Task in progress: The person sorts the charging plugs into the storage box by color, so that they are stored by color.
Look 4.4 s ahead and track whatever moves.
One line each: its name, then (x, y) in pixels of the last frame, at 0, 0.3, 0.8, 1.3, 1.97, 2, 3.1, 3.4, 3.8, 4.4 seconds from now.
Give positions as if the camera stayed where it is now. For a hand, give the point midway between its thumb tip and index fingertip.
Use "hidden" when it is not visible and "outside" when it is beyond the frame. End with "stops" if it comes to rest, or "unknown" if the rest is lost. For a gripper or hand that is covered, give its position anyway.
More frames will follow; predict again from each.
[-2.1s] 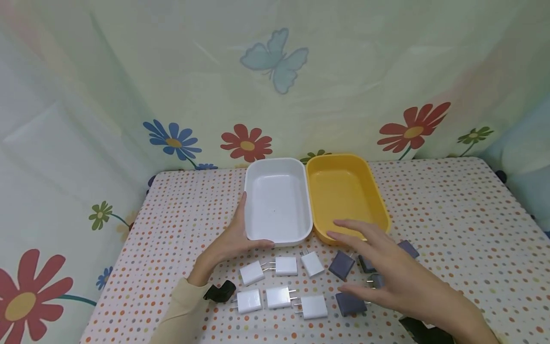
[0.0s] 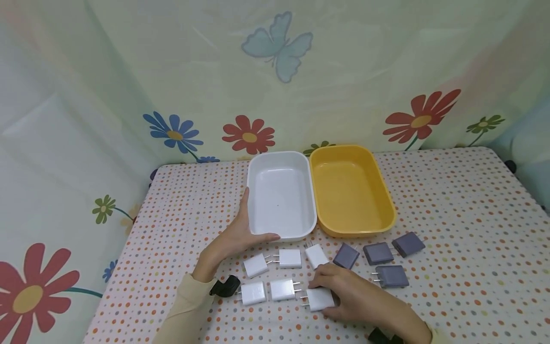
white charging plug: (321, 299) (322, 284) (285, 215) (270, 218) (267, 223) stops
right hand: (326, 305) (327, 288) (294, 218) (280, 220) (279, 226) (279, 226) (284, 288) (291, 292) stops

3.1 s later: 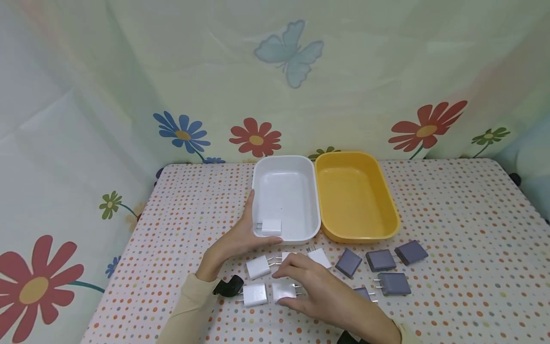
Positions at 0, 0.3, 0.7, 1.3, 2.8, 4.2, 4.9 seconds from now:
white charging plug: (284, 290) (285, 292) (284, 292) (283, 291) (296, 204) (289, 224) (292, 225)
right hand: (287, 291) (293, 295) (293, 293) (293, 295) (306, 209) (307, 223) (296, 222)

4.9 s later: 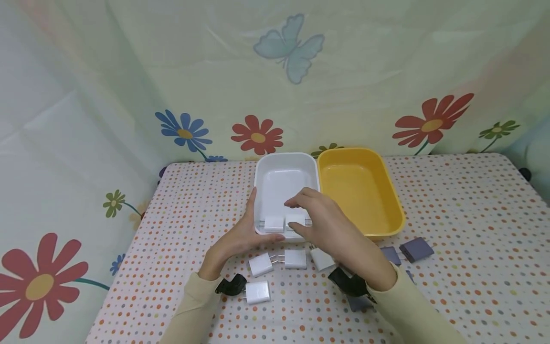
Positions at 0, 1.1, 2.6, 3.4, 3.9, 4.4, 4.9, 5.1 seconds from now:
white charging plug: (258, 291) (257, 291) (271, 279) (274, 196) (273, 205) stops
right hand: (298, 219) (265, 293) (281, 277) (285, 199) (285, 206) (287, 208) (283, 203) (286, 203)

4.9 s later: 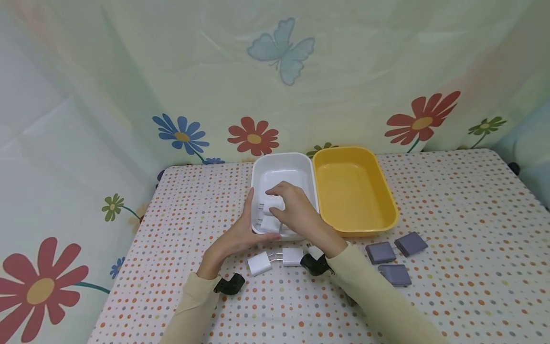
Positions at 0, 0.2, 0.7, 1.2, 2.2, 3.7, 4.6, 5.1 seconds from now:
white charging plug: (292, 256) (292, 256) (292, 256) (293, 258) (292, 259) (300, 247) (295, 200) (292, 203)
right hand: (280, 202) (283, 202) (291, 247) (299, 259) (301, 261) (307, 247) (306, 199) (305, 202)

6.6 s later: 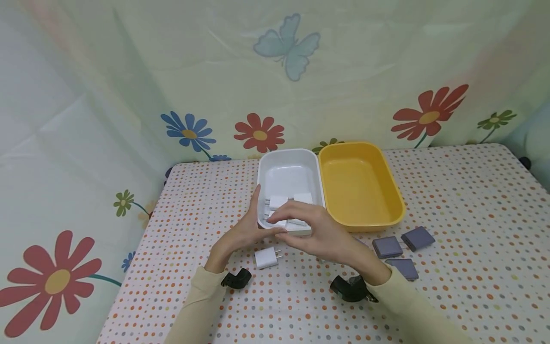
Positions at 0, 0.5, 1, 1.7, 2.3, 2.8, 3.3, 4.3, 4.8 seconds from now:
white charging plug: (266, 257) (266, 257) (265, 261) (267, 268) (287, 210) (272, 175) (278, 179) (277, 187) (278, 189)
right hand: (284, 232) (275, 262) (276, 262) (278, 269) (297, 213) (283, 177) (289, 183) (287, 185) (297, 171)

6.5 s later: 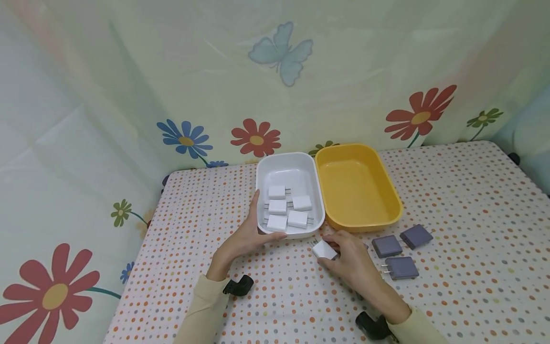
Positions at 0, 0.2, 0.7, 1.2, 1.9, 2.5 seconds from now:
white charging plug: (325, 250) (325, 251) (324, 250) (322, 245) (294, 169) (299, 187)
right hand: (333, 250) (333, 250) (332, 251) (329, 245) (303, 171) (309, 186)

